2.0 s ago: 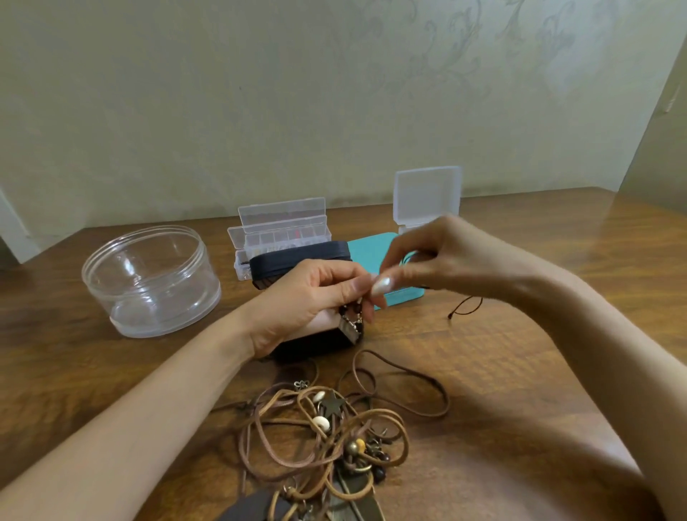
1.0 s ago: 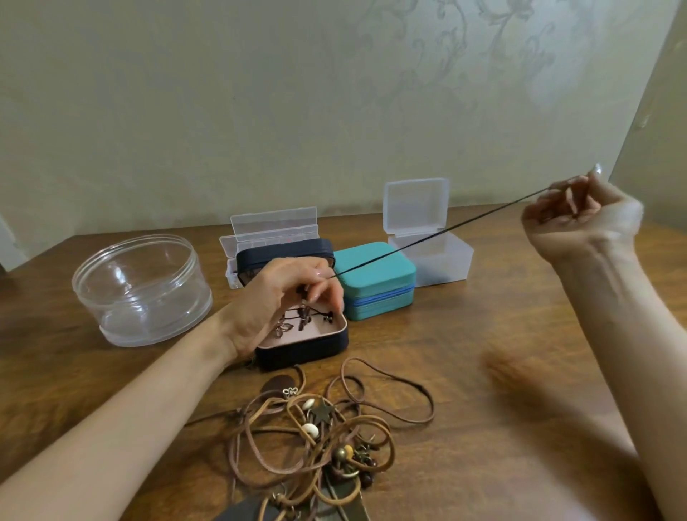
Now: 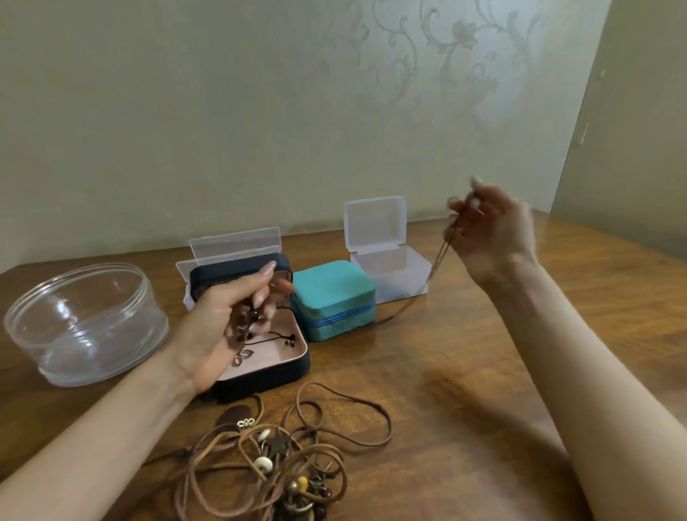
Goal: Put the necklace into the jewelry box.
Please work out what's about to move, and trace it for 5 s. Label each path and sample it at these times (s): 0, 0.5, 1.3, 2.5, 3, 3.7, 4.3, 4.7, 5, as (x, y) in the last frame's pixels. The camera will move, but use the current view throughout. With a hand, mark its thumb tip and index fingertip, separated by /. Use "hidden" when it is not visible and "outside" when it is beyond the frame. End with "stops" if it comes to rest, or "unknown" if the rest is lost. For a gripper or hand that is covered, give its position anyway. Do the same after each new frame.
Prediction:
black cord necklace with beads and silver pendant: (249, 318) (262, 329) (256, 348) (254, 353) (262, 349) (276, 351) stops
navy jewelry box with pink lining: (261, 357) (261, 357) (261, 357) (247, 352) (252, 346) stops
left hand: (282, 268)/(264, 298) (286, 278)/(303, 292) (278, 290)/(284, 304) (251, 265)/(260, 215) (250, 234)/(261, 225) (261, 240)/(256, 233) (270, 242)/(252, 237) stops
right hand: (465, 183)/(476, 201) (295, 291)/(295, 265) (292, 209)/(283, 237) (262, 225)/(267, 241) (255, 230)/(260, 240) (278, 256)/(277, 260) (271, 277)/(266, 292) (284, 295)/(280, 309) (275, 303)/(268, 319)

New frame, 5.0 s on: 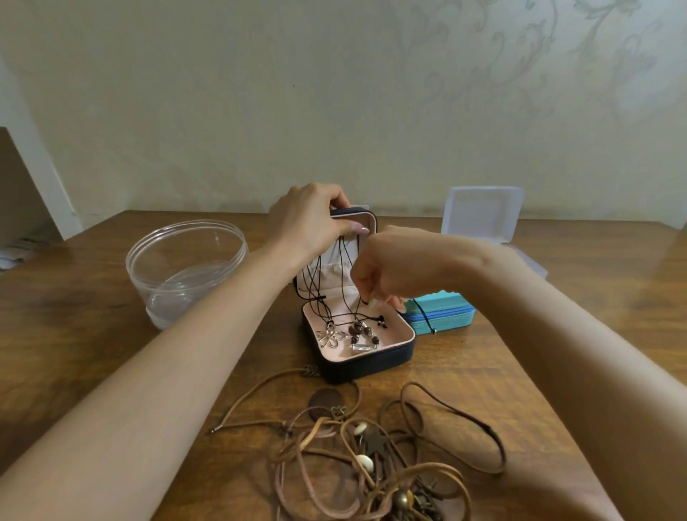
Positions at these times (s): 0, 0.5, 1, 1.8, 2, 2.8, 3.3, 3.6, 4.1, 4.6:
black cord necklace with beads and silver pendant: (363, 336) (360, 335) (354, 325) (351, 321) (351, 321) hidden hidden hidden hidden hidden
navy jewelry box with pink lining: (359, 334) (357, 333) (353, 324) (376, 328) stops
tan cord necklace with large disc pendants: (311, 473) (311, 473) (311, 473) (311, 473) (311, 473) (311, 473) (393, 462) (356, 386) (314, 355) (325, 413)
brown cord necklace with metal leaf pendant: (408, 496) (408, 496) (408, 496) (408, 496) (408, 496) outside (448, 388) (468, 407) (452, 396) (451, 411)
left hand: (369, 224)/(352, 212) (364, 218)/(354, 212) (366, 218)/(349, 204) (239, 200)/(220, 188) (259, 246)/(216, 227) (392, 320)/(363, 363) (419, 402)/(411, 377) (378, 296)/(384, 303) (350, 275)/(369, 270) (371, 291)/(404, 272)
right hand: (371, 287)/(368, 304) (349, 292)/(348, 285) (353, 293)/(352, 291) (377, 323)/(380, 314) (364, 338)/(378, 331) (377, 499)/(350, 457) (423, 295)/(428, 294) (426, 278)/(428, 278) (429, 295)/(410, 297) (371, 325)/(363, 256)

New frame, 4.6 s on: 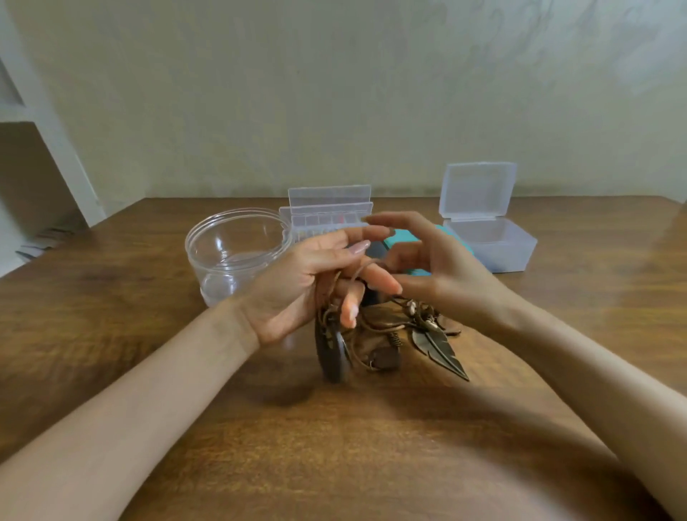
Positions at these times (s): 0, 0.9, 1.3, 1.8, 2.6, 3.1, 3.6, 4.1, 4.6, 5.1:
tan cord necklace with large disc pendants: (331, 346) (346, 308) (321, 288) (305, 304) (282, 349) (284, 344) (287, 353) (287, 353) (296, 353) (294, 353)
brown cord necklace with metal leaf pendant: (437, 348) (441, 344) (441, 348) (444, 347) (454, 363) (479, 305) (461, 321) (381, 336) (396, 322) (390, 341)
left hand: (368, 249)/(398, 235) (354, 281)/(365, 255) (352, 250)/(358, 242) (354, 271)/(363, 268) (333, 215)/(341, 270) (340, 172)/(340, 217) (416, 244)/(393, 176) (396, 266)/(386, 284) (391, 234)/(388, 261) (389, 238)/(386, 268)
right hand: (370, 282)/(362, 224) (472, 177)/(449, 177) (474, 226)/(429, 176) (460, 190)/(435, 170) (457, 188)/(447, 222) (473, 175)/(476, 214) (403, 268)/(399, 290) (411, 314)/(405, 295) (447, 208)/(445, 213) (408, 262)/(423, 255)

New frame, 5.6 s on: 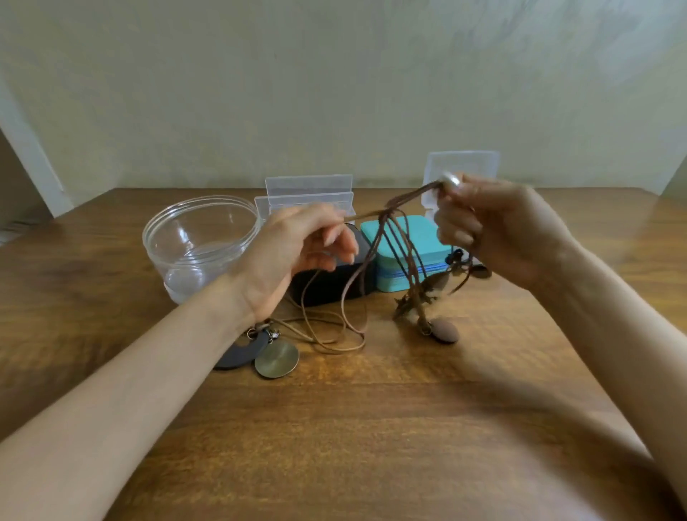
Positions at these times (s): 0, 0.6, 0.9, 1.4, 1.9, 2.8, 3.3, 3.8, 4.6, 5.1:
tan cord necklace with large disc pendants: (257, 351) (255, 350) (251, 349) (253, 347) (250, 349) (204, 359) (342, 317) (285, 237) (209, 274) (221, 280)
brown cord necklace with metal leaf pendant: (429, 288) (428, 290) (457, 310) (443, 313) stops
left hand: (343, 215)/(329, 247) (350, 282)/(336, 307) (331, 196)/(329, 232) (336, 172)/(353, 202) (291, 138)/(306, 179) (383, 25)/(376, 65) outside/(182, 10) (305, 280)/(305, 271) (161, 220)/(156, 200) (156, 229)/(155, 206)
right hand: (440, 189)/(449, 204) (506, 132)/(509, 139) (513, 121)/(518, 186) (376, 224)/(368, 240) (435, 196)/(418, 217) (380, 155)/(334, 68) outside/(314, 16) (279, 18)/(263, 41) (220, 222)/(219, 232) (205, 236)/(198, 221)

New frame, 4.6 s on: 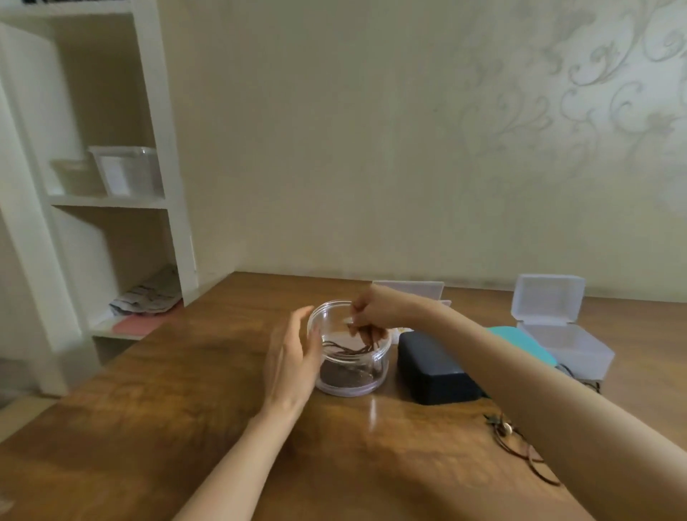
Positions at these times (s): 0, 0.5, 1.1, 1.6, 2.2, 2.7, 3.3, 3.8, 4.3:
brown cord necklace with metal leaf pendant: (515, 435) (515, 435) (515, 435) (536, 426) (546, 420) (532, 416) (597, 385) (602, 368) (572, 390)
left hand: (320, 323)/(313, 305) (315, 329)/(312, 309) (551, 441)/(532, 423) (523, 482)/(507, 449) (574, 478)/(569, 468) (558, 493)/(555, 468) (479, 357)/(491, 383) (433, 339)/(449, 348) (586, 404)/(576, 363)
right hand: (355, 324)/(358, 335) (339, 333)/(332, 319) (534, 403)/(538, 403) (567, 432)/(545, 414) (600, 405)/(593, 400) (588, 425)/(578, 408) (619, 349)/(617, 352) (641, 333)/(637, 334) (601, 349)/(591, 339)

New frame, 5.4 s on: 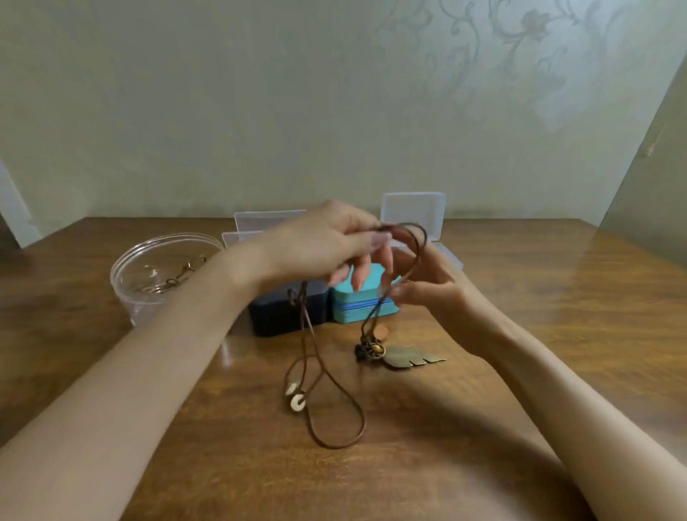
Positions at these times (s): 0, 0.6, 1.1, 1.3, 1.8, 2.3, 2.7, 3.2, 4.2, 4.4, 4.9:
brown cord necklace with metal leaf pendant: (406, 358) (407, 358) (413, 337) (406, 337) (372, 311) (356, 306) (344, 325) (355, 330) (329, 364) (345, 345) (350, 324)
left hand: (389, 231)/(390, 262) (382, 231)/(371, 264) (327, 135)/(338, 178) (345, 223)/(359, 260) (358, 282)/(375, 304) (351, 296)/(351, 279) (340, 260)/(350, 254) (340, 285)/(342, 295) (342, 275)/(366, 295) (347, 286)/(369, 303) (344, 307)/(367, 313)
right hand: (389, 298)/(365, 243) (367, 248)/(345, 236) (339, 77)/(346, 135) outside/(336, 50) outside outside outside outside outside outside outside

